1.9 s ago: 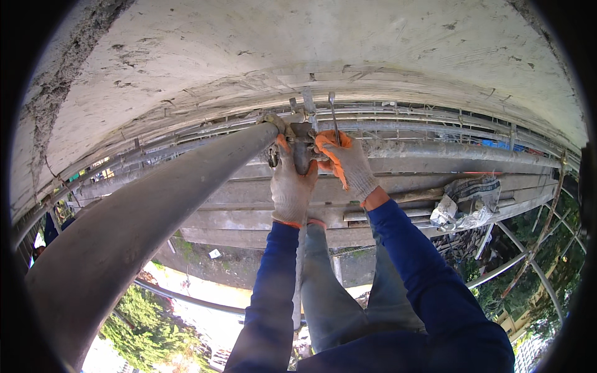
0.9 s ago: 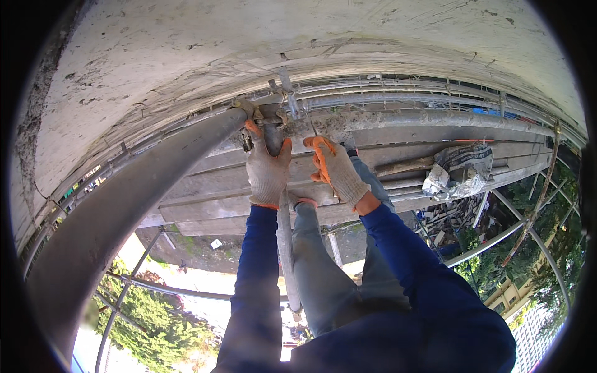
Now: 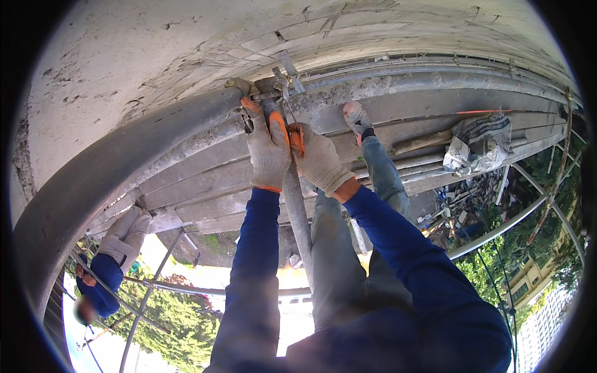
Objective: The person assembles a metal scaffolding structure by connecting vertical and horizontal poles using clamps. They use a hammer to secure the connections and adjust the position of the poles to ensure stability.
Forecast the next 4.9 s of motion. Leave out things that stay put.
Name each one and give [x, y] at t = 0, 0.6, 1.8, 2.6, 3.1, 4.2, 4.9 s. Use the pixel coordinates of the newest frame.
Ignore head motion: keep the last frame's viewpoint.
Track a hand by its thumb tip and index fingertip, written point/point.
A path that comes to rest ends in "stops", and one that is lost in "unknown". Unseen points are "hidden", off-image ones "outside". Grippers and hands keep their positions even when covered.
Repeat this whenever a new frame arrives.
steel combination wrench: [298, 133] [312, 131] [295, 42] [304, 136] [303, 46] [308, 139] [342, 80]
right hand: [294, 144]/[297, 131] [303, 120]/[295, 128] [278, 39]/[284, 60] [300, 150]/[289, 133] [301, 29]/[299, 46] [297, 141]/[291, 115] [332, 82]/[327, 76]

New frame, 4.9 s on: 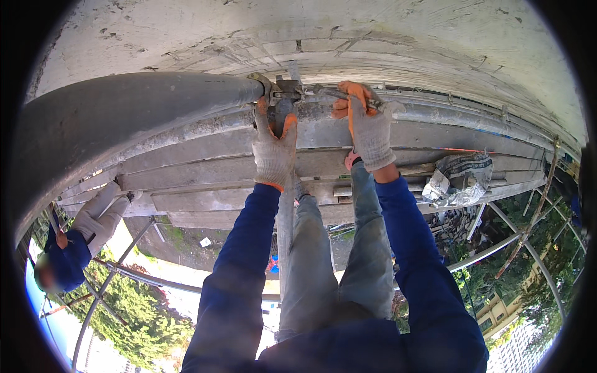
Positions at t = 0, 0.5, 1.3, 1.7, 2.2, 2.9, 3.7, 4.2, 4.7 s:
steel combination wrench: [354, 99] [312, 140] [332, 143] [324, 143] [314, 146] [347, 116] [322, 125] [330, 58] [324, 145]
short steel scaffold pole with rusty end: [285, 210] [283, 199] [286, 188] [288, 188] [288, 191] [288, 185] [284, 193] stops
left hand: [291, 123]/[260, 102] [299, 170]/[269, 150] stops
right hand: [346, 99]/[341, 92] [304, 148]/[308, 127] [321, 141]/[322, 122] [314, 150]/[317, 127] [308, 146]/[307, 126] [334, 111]/[332, 98] [311, 129]/[311, 108] [332, 38]/[329, 55] [312, 150]/[323, 130]

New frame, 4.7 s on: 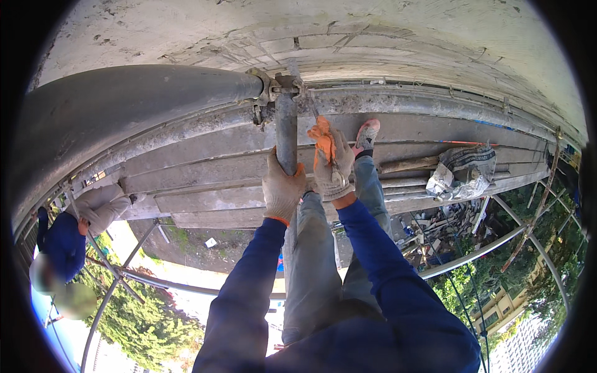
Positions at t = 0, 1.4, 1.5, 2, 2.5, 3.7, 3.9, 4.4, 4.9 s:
steel combination wrench: [326, 140] [331, 136] [318, 142] [322, 105] [326, 51] [310, 270] [308, 279] [268, 291] [286, 292]
short steel scaffold pole with rusty end: [289, 191] [290, 184] [288, 186] [290, 179] [302, 145] [300, 218] [300, 218] [305, 221] [304, 210]
brass-coloured scaffold clamp: hidden hidden hidden hidden hidden [295, 313] [295, 313] [297, 309] [295, 298]
left hand: [299, 166]/[275, 148] [300, 164]/[277, 146] [299, 164]/[276, 146] [300, 165]/[276, 148] [302, 163]/[281, 145] [290, 265]/[289, 251] [287, 279]/[286, 268] [308, 302]/[312, 298] [291, 294]/[303, 281]
right hand: [314, 146]/[324, 124] [314, 139]/[322, 115] [309, 143]/[316, 118] [311, 108]/[311, 95] [318, 34]/[317, 54] [328, 282]/[308, 286] [307, 290]/[303, 280] [274, 293]/[268, 288] [288, 293]/[283, 288]

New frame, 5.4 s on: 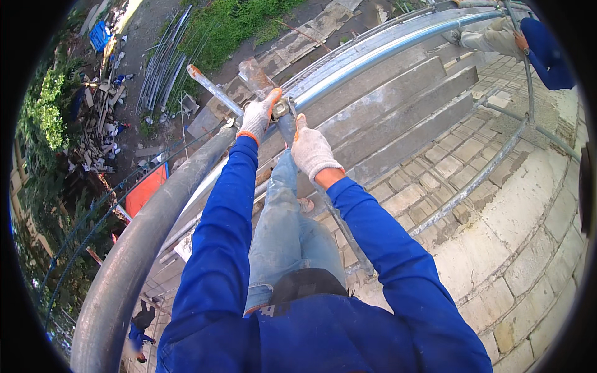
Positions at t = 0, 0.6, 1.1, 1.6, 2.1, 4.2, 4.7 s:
steel combination wrench: [297, 122] [311, 121] [308, 128] [293, 128] [313, 120] [337, 162] [312, 139]
short steel scaffold pole with rusty end: [312, 177] [305, 173] [309, 177] [303, 178] [304, 173] [305, 174] [297, 162]
brass-coloured scaffold clamp: [278, 109] [280, 112] [279, 111] [283, 112] [280, 113] [290, 114] [290, 113]
left hand: [278, 91]/[272, 106] [277, 97]/[275, 103] [278, 94]/[276, 102] [282, 98]/[279, 100] [280, 100]/[278, 104] [283, 102]/[285, 96] [283, 99]/[285, 98]
right hand: [303, 136]/[307, 114] [317, 128]/[316, 120] [310, 142]/[311, 123] [285, 146]/[299, 128] [321, 123]/[321, 114] [342, 175]/[339, 171] [315, 145]/[312, 154]

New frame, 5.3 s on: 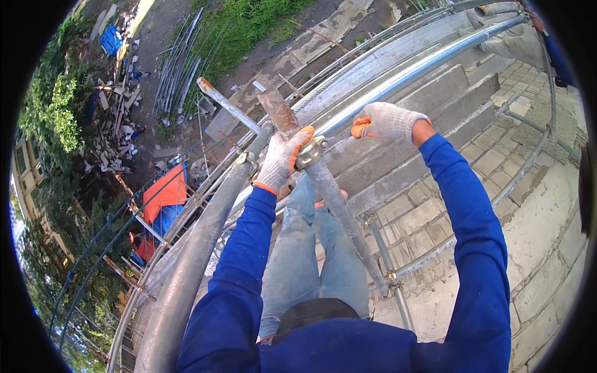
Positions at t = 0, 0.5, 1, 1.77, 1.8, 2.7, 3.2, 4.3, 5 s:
steel combination wrench: [350, 133] [373, 75] [318, 134] [328, 133] [334, 131] [362, 126] [340, 137] [332, 135] [343, 132]
short steel scaffold pole with rusty end: [326, 186] [326, 186] [329, 190] [330, 188] [330, 188] [331, 191] [329, 193] [320, 198] [321, 190]
brass-coloured scaffold clamp: [309, 152] [311, 154] [307, 153] [310, 151] [310, 151] [310, 149] [307, 151] [301, 164] [306, 157]
left hand: [308, 132]/[309, 131] [310, 131]/[311, 133] [307, 125]/[309, 131] [311, 124]/[312, 130] [311, 123]/[313, 130] [309, 123]/[311, 128] [303, 124]/[306, 127] [305, 151]/[299, 145] [308, 148]/[303, 143]
right hand: [355, 133]/[359, 133] [346, 96]/[350, 93] [321, 147]/[327, 138] [324, 148]/[326, 139] [325, 146]/[328, 138] [338, 145]/[341, 127] [321, 155]/[331, 138] [314, 150]/[317, 144] [327, 141]/[326, 135]

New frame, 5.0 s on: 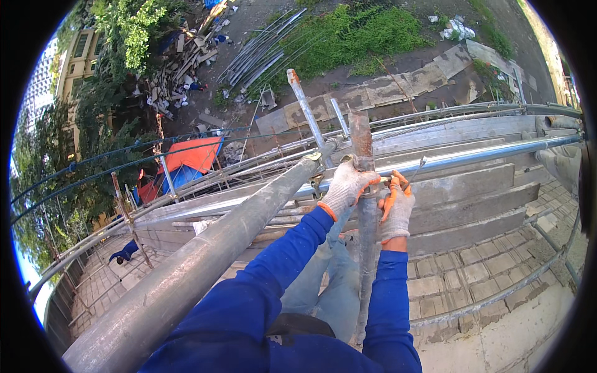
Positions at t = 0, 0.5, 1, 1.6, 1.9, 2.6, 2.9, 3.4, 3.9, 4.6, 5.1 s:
steel combination wrench: [409, 178] [393, 192] [391, 182] [393, 183] [402, 190] [411, 185] [408, 180] [410, 182] [408, 172] [414, 164] [406, 170]
short steel scaffold pole with rusty end: [368, 219] [372, 227] [373, 226] [372, 221] [372, 222] [376, 220] [375, 219] [377, 221] [378, 219] stops
brass-coloured scaffold clamp: [369, 185] [360, 199] [333, 181] [338, 158] [339, 161] [349, 173] [345, 171] [350, 170] [360, 173] [368, 169] [380, 170]
left hand: [378, 177]/[374, 171] [374, 184]/[373, 169] [333, 180]/[325, 164] [330, 159]/[321, 152] [333, 173]/[326, 164] [323, 180]/[334, 182] [334, 185]/[335, 179] [345, 182]/[333, 166] [373, 188]/[365, 185] [375, 188]/[373, 178] [385, 187]/[382, 173]
right hand: [393, 179]/[393, 174] [379, 203]/[380, 187] [371, 208]/[375, 194] [375, 203]/[376, 192] [385, 199]/[388, 191] [393, 186]/[394, 184] [386, 189]/[388, 185] [389, 190]/[391, 186] [391, 184]/[398, 184] [392, 174]/[402, 170] [392, 180]/[395, 169]

